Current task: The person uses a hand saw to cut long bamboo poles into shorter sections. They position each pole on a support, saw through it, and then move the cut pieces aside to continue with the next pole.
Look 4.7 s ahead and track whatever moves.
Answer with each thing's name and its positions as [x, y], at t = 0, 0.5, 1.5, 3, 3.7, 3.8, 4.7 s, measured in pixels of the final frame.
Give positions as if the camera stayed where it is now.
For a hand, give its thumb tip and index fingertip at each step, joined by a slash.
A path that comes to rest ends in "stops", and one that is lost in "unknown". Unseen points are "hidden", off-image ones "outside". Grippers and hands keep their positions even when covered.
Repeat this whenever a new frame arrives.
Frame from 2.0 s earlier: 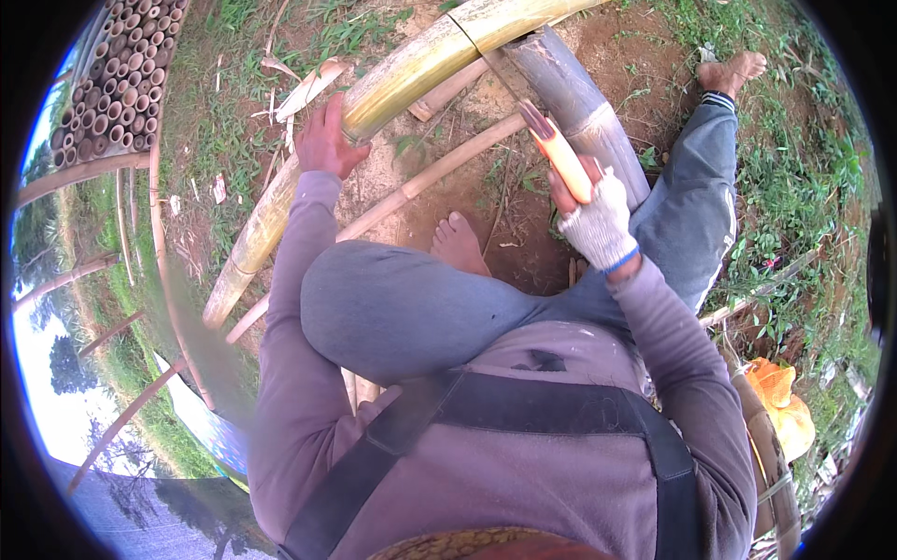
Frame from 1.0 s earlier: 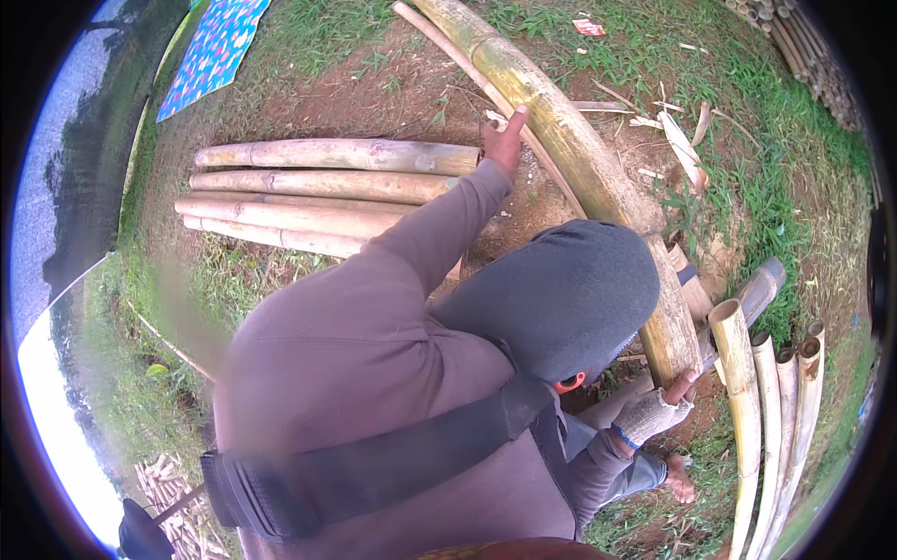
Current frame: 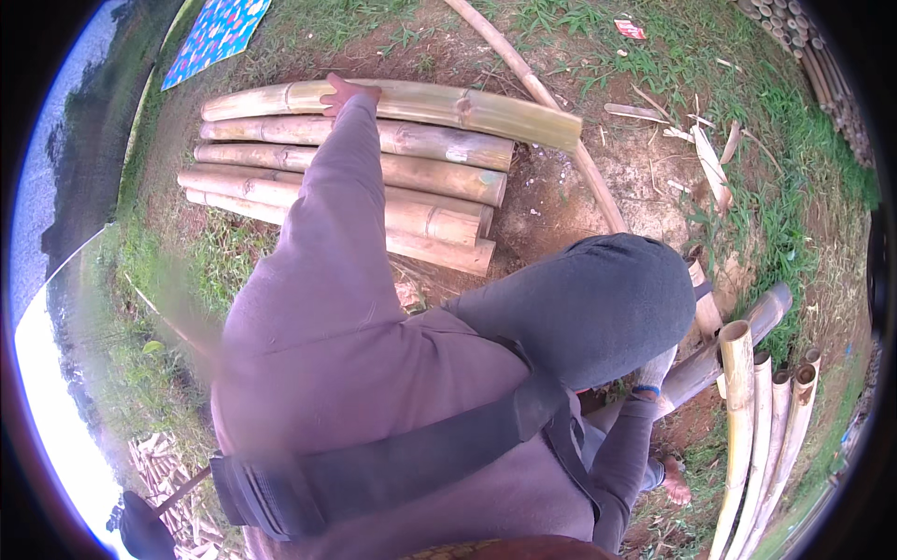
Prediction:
short yellow-green bamboo section: [392, 101] [395, 96] [368, 104] hidden [546, 139] stops
long pale yellow bamboo pole: [739, 427] [739, 427] [739, 427] [747, 459] [759, 374] [760, 371] [720, 292]
left hand: [375, 88]/[335, 90] [506, 123]/[497, 83] [507, 116]/[494, 86] [713, 350]/[753, 343] [547, 27]/outside [535, 18]/outside [593, 48]/[580, 59]
right hand: [653, 318]/[651, 312] [635, 384]/[631, 384] [625, 392]/[625, 394] [617, 387]/[622, 387] [740, 457]/[737, 422] [744, 450]/[743, 415] [584, 375]/[600, 374]

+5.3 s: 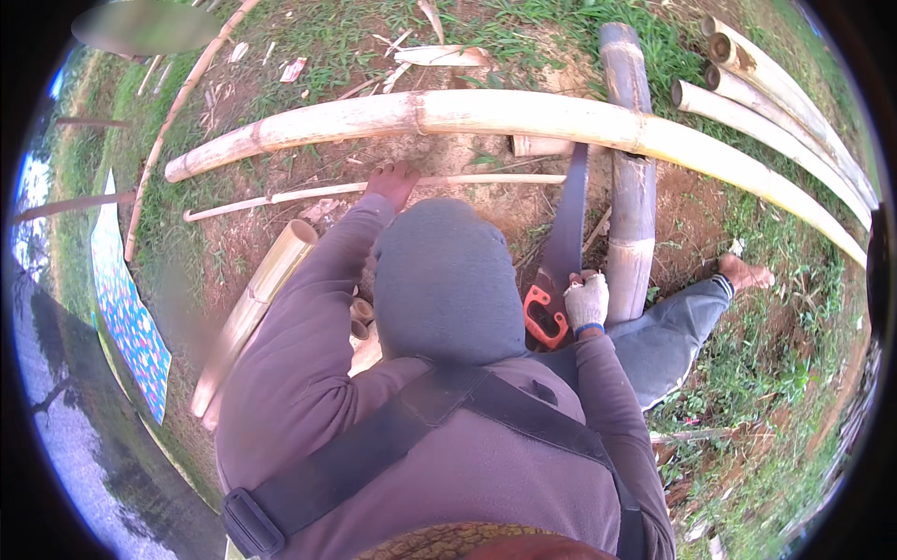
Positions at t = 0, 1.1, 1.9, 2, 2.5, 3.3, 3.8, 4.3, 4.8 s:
hand saw with orange handle: [562, 259] [562, 259] [562, 259] [562, 259] [562, 259] [562, 259] [562, 259] [566, 238] [578, 216]
thin bamboo measuring stick: [376, 185] [286, 162] [354, 132] [380, 125] [416, 119] [494, 97] [500, 105] [434, 110] [405, 119]
left hand: [409, 189]/[414, 172] [347, 166]/[347, 140] [333, 150]/[325, 132] [333, 144]/[324, 130] [321, 141]/[316, 126] [466, 122]/[470, 87] [551, 137]/[567, 107] [600, 130]/[608, 107] [611, 133]/[617, 109]
right hand: [574, 277]/[579, 279] [500, 173]/[495, 146] [483, 142]/[498, 126] [484, 140]/[490, 120] [470, 127]/[474, 119] [625, 105]/[632, 120] [626, 197]/[638, 191] [530, 330]/[531, 321] [541, 328]/[549, 315]

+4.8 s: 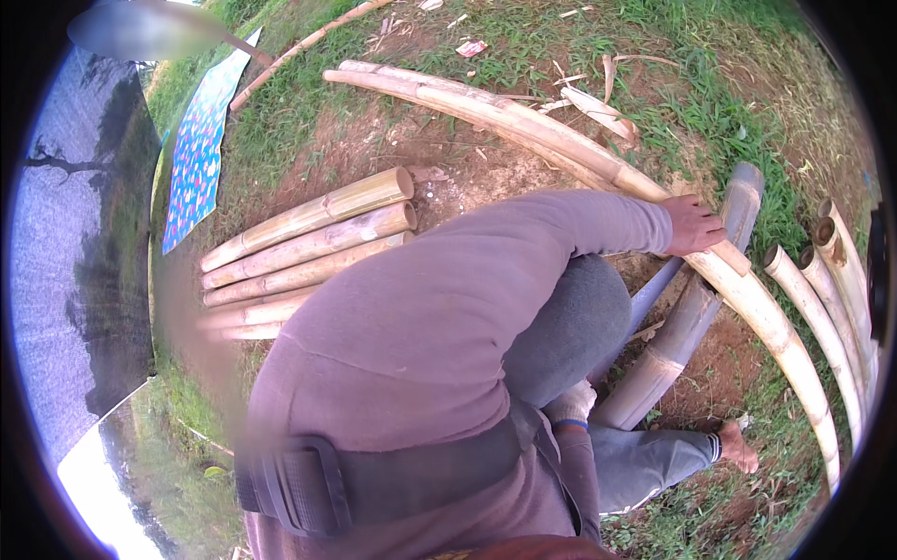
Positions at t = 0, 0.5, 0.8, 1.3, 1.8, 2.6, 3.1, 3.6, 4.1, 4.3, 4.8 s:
hand saw with orange handle: [638, 311] [628, 326] [631, 327] [628, 334] [645, 407] [712, 366] [703, 367] [691, 375] [729, 330] [726, 330] [710, 305]
long pale yellow bamboo pole: [680, 217] [680, 217] [680, 217] [680, 217] [680, 217] [680, 217] [680, 217] [680, 217] [680, 217] [680, 217] [720, 257]
thin bamboo measuring stick: [554, 140] [539, 139] [533, 124] [538, 131] [612, 172] [660, 202] [659, 200] [656, 196] [566, 204] [519, 211] [519, 211]
left hand: [704, 258]/[720, 240] [693, 250]/[718, 235] [697, 259]/[723, 249] [699, 277]/[721, 260] [701, 248]/[722, 233] [703, 255]/[718, 237] [704, 256]/[719, 239] [704, 259]/[719, 242] [629, 268]/[647, 255] [614, 261]/[640, 241] [596, 193]/[638, 163]
right hand: [547, 386]/[561, 379] [556, 391]/[566, 385] [559, 388]/[569, 383] [556, 392]/[571, 385] [571, 473]/[579, 472] [656, 416]/[669, 411] [652, 422]/[654, 425] [640, 424]/[644, 423] [687, 372]/[700, 370] [691, 377]/[707, 367] [677, 362]/[700, 356]

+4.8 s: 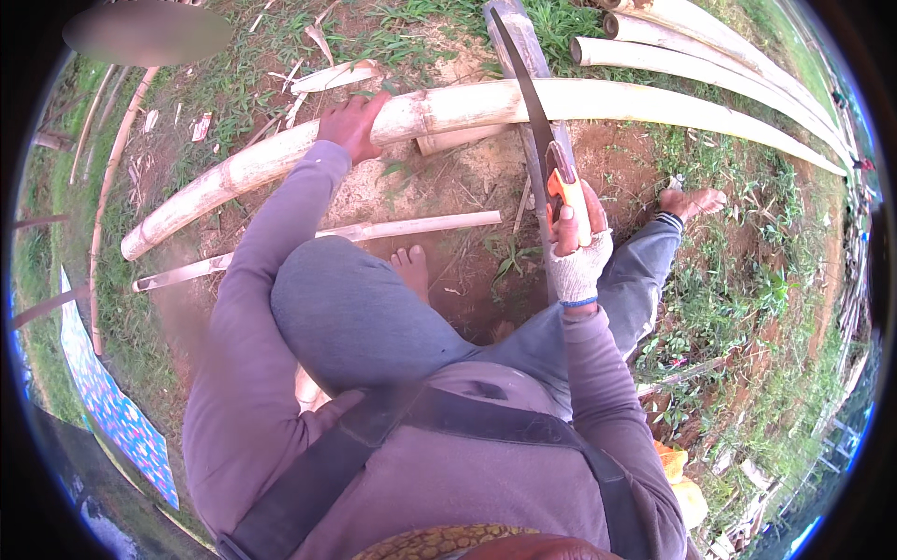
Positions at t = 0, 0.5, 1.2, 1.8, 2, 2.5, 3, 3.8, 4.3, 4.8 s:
hand saw with orange handle: [547, 140] [521, 146] [529, 191] [534, 221] [521, 124] [525, 131] [529, 157] [530, 172] [529, 163] [511, 107]
long pale yellow bamboo pole: [512, 101] [488, 102] [488, 99] [486, 100] [486, 102] [483, 100] [477, 100] stops
left hand: [377, 149]/[387, 93] [361, 153]/[362, 102] stops
right hand: [565, 207]/[580, 182] [534, 208]/[553, 184] [540, 261]/[562, 231] [545, 289]/[560, 260] [527, 189]/[548, 166] [535, 191]/[547, 172] [543, 227]/[560, 199] [544, 239]/[560, 212] [541, 229]/[556, 205] [515, 158]/[535, 148]

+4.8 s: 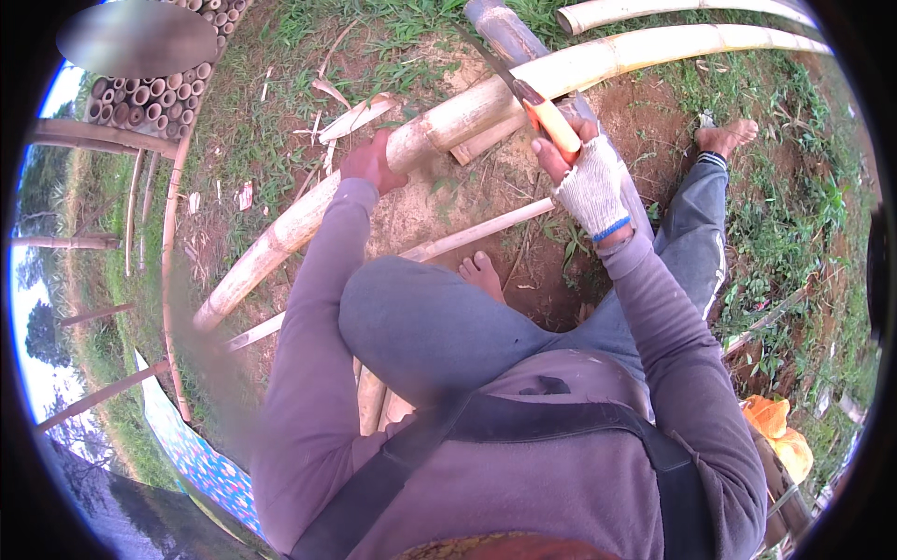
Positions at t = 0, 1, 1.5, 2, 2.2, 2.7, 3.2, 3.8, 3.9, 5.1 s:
hand saw with orange handle: [521, 91] [561, 152] [557, 150] [549, 129] [571, 176] [582, 181] [587, 178] [544, 117] [534, 104] [537, 114]
right hand: [542, 137]/[558, 123] [590, 218]/[595, 210] [586, 212]/[592, 198] [575, 193]/[586, 181] [596, 239]/[607, 223] [614, 238]/[619, 234] [614, 231]/[622, 222] [578, 165]/[587, 161] [561, 142]/[571, 139] [560, 152]/[573, 146]

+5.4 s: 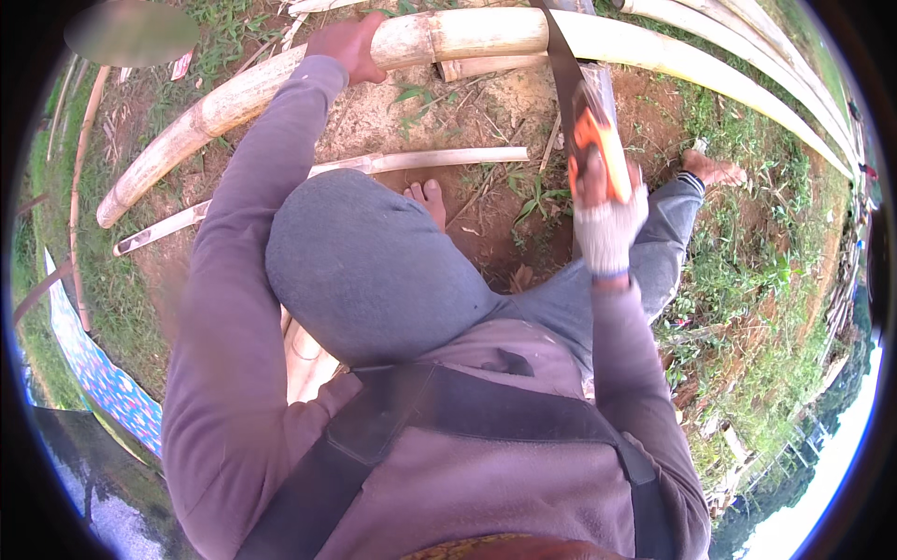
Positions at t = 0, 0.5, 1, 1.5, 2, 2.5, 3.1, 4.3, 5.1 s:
hand saw with orange handle: [577, 95] [584, 159] [585, 176] [586, 183] [579, 161] [571, 133] [575, 168] [589, 130] [566, 91]
left hand: [377, 71]/[380, 20] [371, 72]/[375, 19] [368, 77]/[370, 25] [363, 75]/[366, 25] [360, 75]/[363, 22] [360, 76]/[362, 23] [365, 76]/[365, 21] [383, 74]/[397, 13] [386, 73]/[399, 12]
right hand: [593, 157]/[598, 155] [594, 221]/[598, 217] [586, 254]/[600, 245] [590, 269]/[592, 254] [580, 246]/[584, 234] [570, 209]/[574, 203] [571, 256]/[578, 246] [592, 222]/[603, 215] [558, 157]/[567, 154]

